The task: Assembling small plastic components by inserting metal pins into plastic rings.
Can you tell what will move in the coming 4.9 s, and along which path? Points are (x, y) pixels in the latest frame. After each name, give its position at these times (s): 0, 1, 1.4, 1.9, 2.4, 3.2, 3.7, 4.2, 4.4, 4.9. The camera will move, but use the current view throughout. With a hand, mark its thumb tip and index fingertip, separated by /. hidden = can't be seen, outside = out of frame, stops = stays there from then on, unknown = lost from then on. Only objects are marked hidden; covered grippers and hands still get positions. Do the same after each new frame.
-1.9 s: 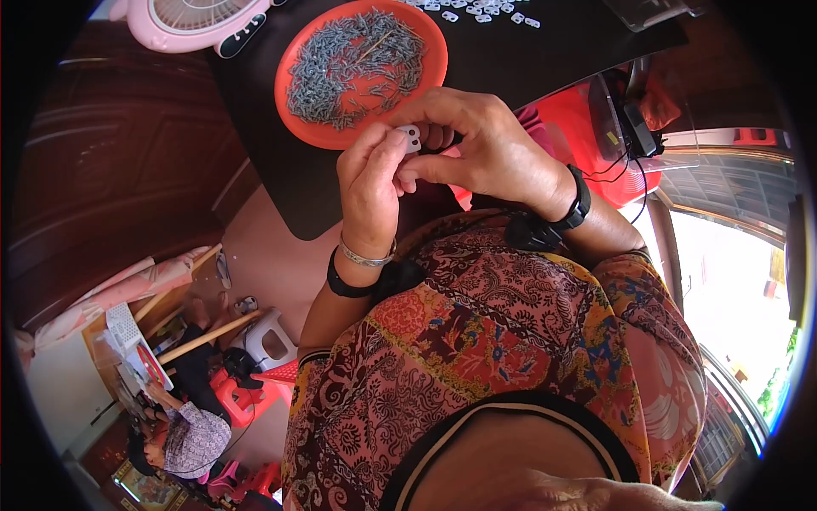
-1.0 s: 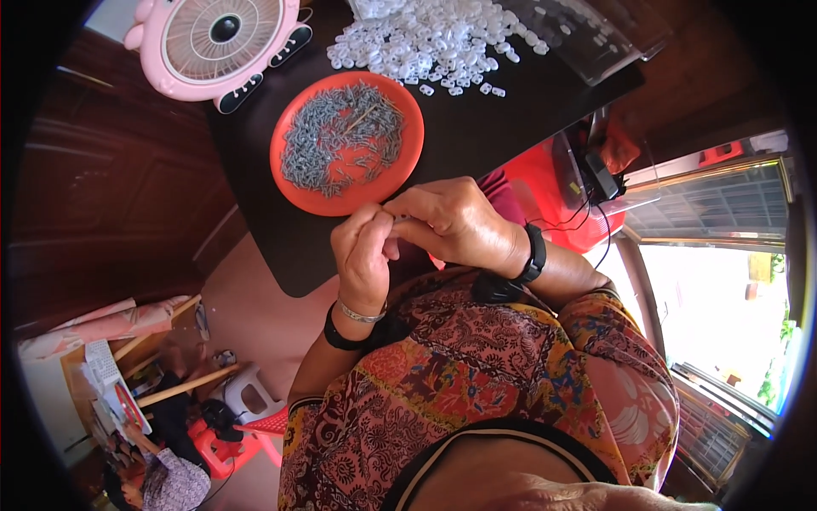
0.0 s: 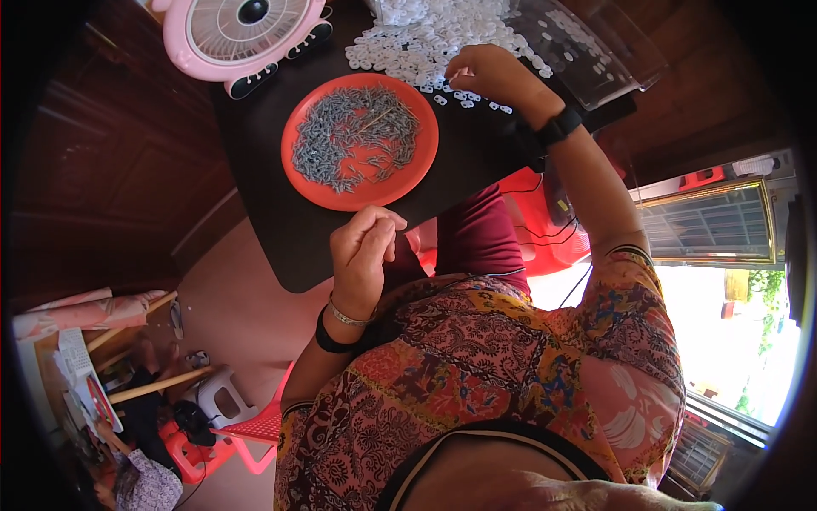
white plastic ring insert: hidden (395, 216) (386, 220) (384, 218) (379, 210) (383, 209) (381, 217) stops
small metal pin: hidden hidden hidden hidden (381, 163) (383, 201) (384, 202) (385, 203) stops
right hand: (455, 80)/(451, 73) (408, 221)/(406, 212) (377, 155)/(371, 148) (369, 158)/(372, 144) (396, 155)/(381, 149) (386, 196)/(386, 201) (386, 208)/(390, 210) (388, 206)/(396, 210) (392, 193)/(397, 192) (459, 67)/(459, 64)

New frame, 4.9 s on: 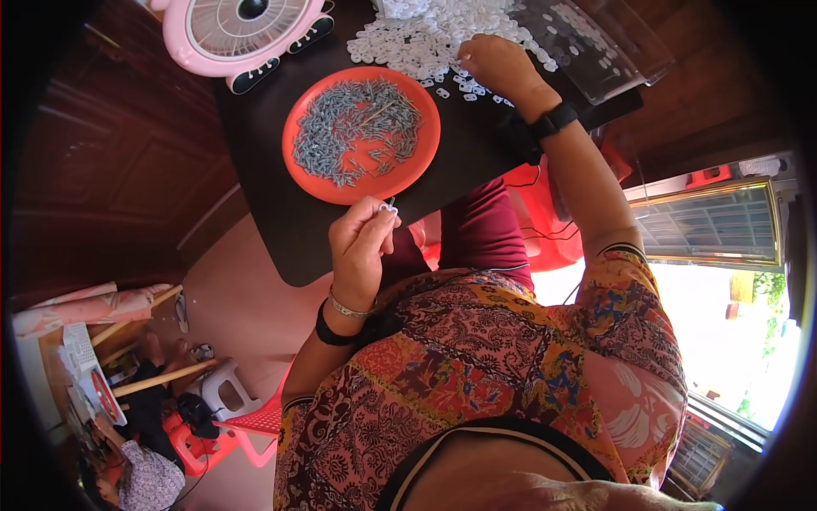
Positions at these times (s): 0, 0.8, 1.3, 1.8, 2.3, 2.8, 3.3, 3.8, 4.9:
white plastic ring insert: (388, 210) (383, 201) (365, 200) (381, 202) (384, 203) (382, 201) (392, 205) (392, 207) (386, 210)
small metal pin: (392, 202) (386, 191) (364, 190) (385, 192) hidden hidden hidden hidden hidden
white plastic two-hole shell: hidden (416, 119) (385, 203) (391, 177) (391, 187) (384, 190) (390, 196) (390, 199) (388, 206)
left hand: (385, 211)/(392, 224) (379, 201)/(389, 215) (352, 201)/(372, 213) (377, 203)/(379, 225) (380, 203)/(381, 224) (376, 197)/(381, 220) (382, 201)/(390, 224) (377, 196)/(392, 214) (367, 204)/(388, 217)
right hand: (464, 60)/(465, 57) (426, 118)/(409, 111) (396, 207)/(378, 197) (402, 169)/(392, 164) (401, 185)/(392, 180) (394, 210)/(382, 186) (401, 215)/(388, 193) (391, 220)/(381, 191) (387, 223)/(379, 198)

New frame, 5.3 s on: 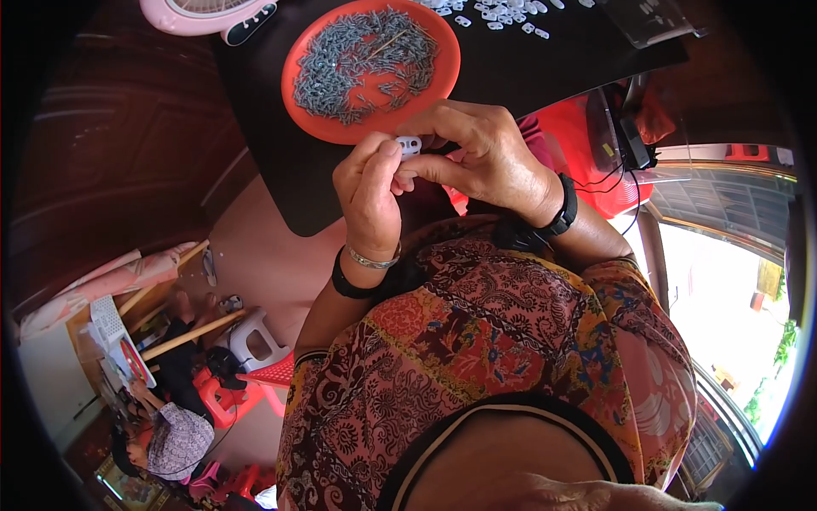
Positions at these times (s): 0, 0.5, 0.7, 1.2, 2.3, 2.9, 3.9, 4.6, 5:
white plastic ring insert: hidden hidden hidden hidden hidden hidden (456, 5) (398, 145) (392, 153)
left hand: (387, 142)/(406, 157) (393, 143)/(410, 158) (391, 148)/(406, 163) (391, 140)/(410, 160) (411, 150)/(427, 165) (417, 148)/(430, 163) (418, 148)/(432, 159) (393, 147)/(405, 164) (387, 157)/(398, 168)
right hand: (411, 171)/(406, 131) (416, 167)/(403, 134) (413, 169)/(402, 143) (416, 168)/(411, 134) (502, 7)/(503, 2) (469, 18)/(474, 15) (466, 10)/(456, 4) (419, 150)/(414, 142) (411, 94)/(403, 85)

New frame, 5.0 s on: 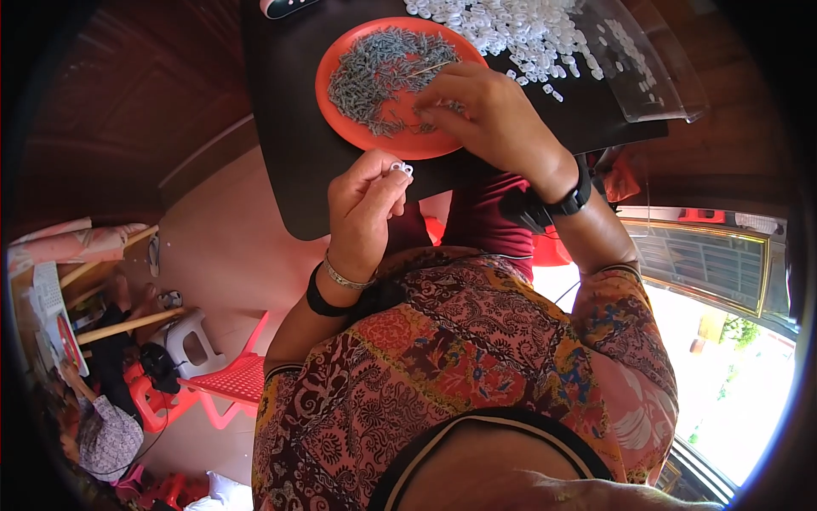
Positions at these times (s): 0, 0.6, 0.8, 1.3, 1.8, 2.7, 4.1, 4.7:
white plastic ring insert: (402, 169) (429, 171) (441, 168) (398, 158) (425, 168) hidden (429, 183) (429, 178)
small metal pin: hidden hidden hidden (412, 56) (440, 153) hidden (436, 175) (436, 170)
left hand: (398, 171)/(404, 185) (426, 173)/(429, 186) (435, 169)/(442, 184) (391, 159)/(405, 168) (424, 169)/(421, 184) (419, 175)/(418, 193) (429, 185)/(426, 197) (429, 178)/(426, 191)
right hand: (434, 117)/(428, 107) (459, 118)/(454, 113) (470, 110)/(468, 104) (431, 70)/(422, 64) (451, 149)/(441, 147) (432, 166)/(438, 166) (493, 41)/(492, 34) (505, 22)/(503, 20)

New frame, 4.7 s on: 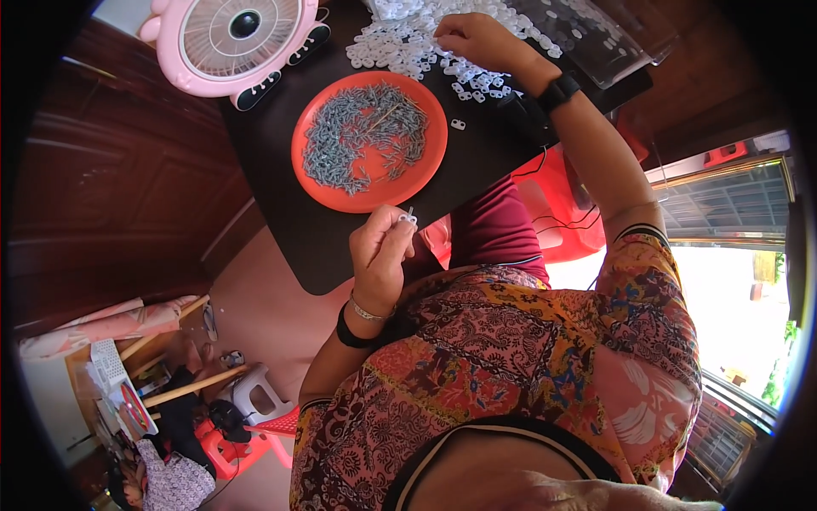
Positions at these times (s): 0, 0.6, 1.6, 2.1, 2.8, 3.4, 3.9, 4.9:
white plastic ring insert: (407, 220) (388, 212) (375, 211) (372, 209) (372, 209) (373, 210) (370, 210) (381, 216)
small metal pin: (411, 211) (388, 202) hidden hidden hidden hidden hidden hidden
white plastic two-hole shell: hidden (397, 132) (372, 194) (369, 199) (369, 197) (373, 197) (372, 200) (380, 208)
left hand: (406, 221)/(409, 232) (386, 213)/(392, 226) (372, 213)/(378, 230) (367, 211)/(379, 222) (370, 211)/(380, 225) (369, 211)/(382, 221) (368, 210)/(379, 224) (363, 206)/(380, 227)
right hand: (442, 41)/(441, 39) (407, 127)/(397, 123) (383, 192)/(375, 185) (384, 216)/(371, 197) (384, 197)/(374, 186) (387, 199)/(375, 191) (385, 211)/(374, 197) (382, 226)/(368, 195)

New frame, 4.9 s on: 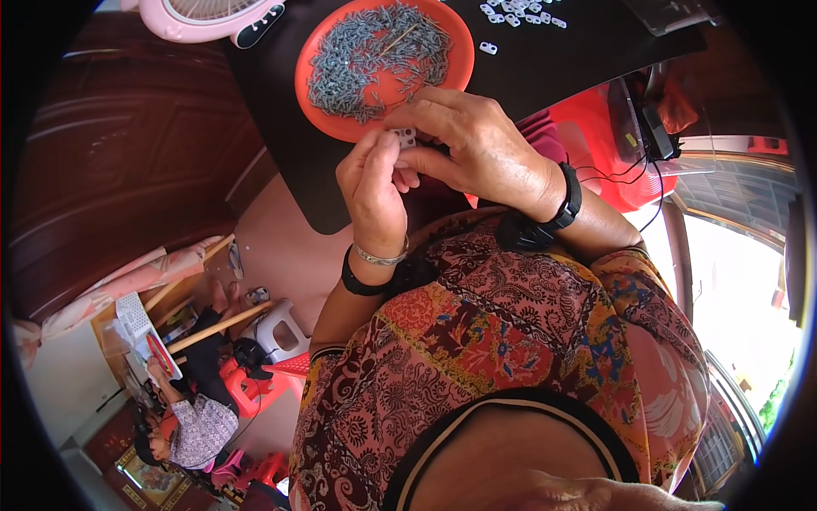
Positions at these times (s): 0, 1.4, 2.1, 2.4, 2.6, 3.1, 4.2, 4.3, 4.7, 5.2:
white plastic ring insert: (488, 47) (488, 47) (488, 47) (492, 47) (500, 39) (420, 142) (417, 139) (416, 139) (404, 134) (409, 137)
small metal pin: hidden hidden hidden hidden hidden hidden hidden hidden (399, 100) (407, 127)
left hand: (385, 132)/(405, 155) (409, 136)/(432, 148) (411, 134)/(429, 146) (417, 137)/(432, 150) (418, 137)/(433, 149) (427, 143)/(438, 156) (421, 139)/(434, 152) (420, 138)/(435, 152) (406, 134)/(426, 148) (410, 136)/(425, 155)

